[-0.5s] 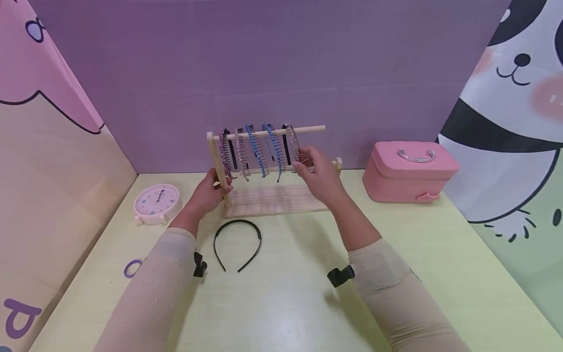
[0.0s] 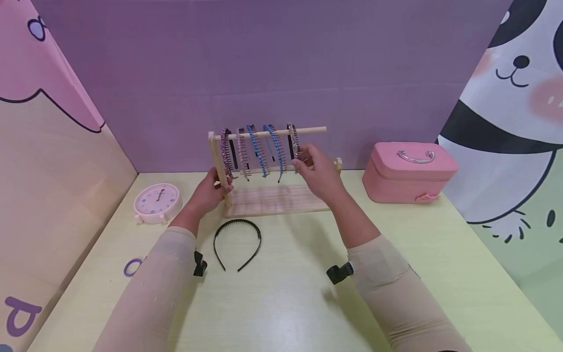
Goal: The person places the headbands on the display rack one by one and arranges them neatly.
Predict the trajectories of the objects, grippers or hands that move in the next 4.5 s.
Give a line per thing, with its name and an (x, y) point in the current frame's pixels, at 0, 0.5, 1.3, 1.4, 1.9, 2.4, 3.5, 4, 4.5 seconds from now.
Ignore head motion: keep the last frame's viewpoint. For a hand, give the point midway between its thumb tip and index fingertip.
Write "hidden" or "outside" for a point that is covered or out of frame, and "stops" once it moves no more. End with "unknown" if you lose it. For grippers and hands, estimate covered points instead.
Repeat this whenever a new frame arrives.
black toothed headband with beads: (238, 240) (238, 240) (262, 235) (277, 236) (292, 235) (311, 229) (355, 139) (329, 119) (307, 141)
right hand: (304, 156) (309, 167) (271, 228) (279, 233) (284, 230) (304, 225) (362, 145) (340, 135) (320, 150)

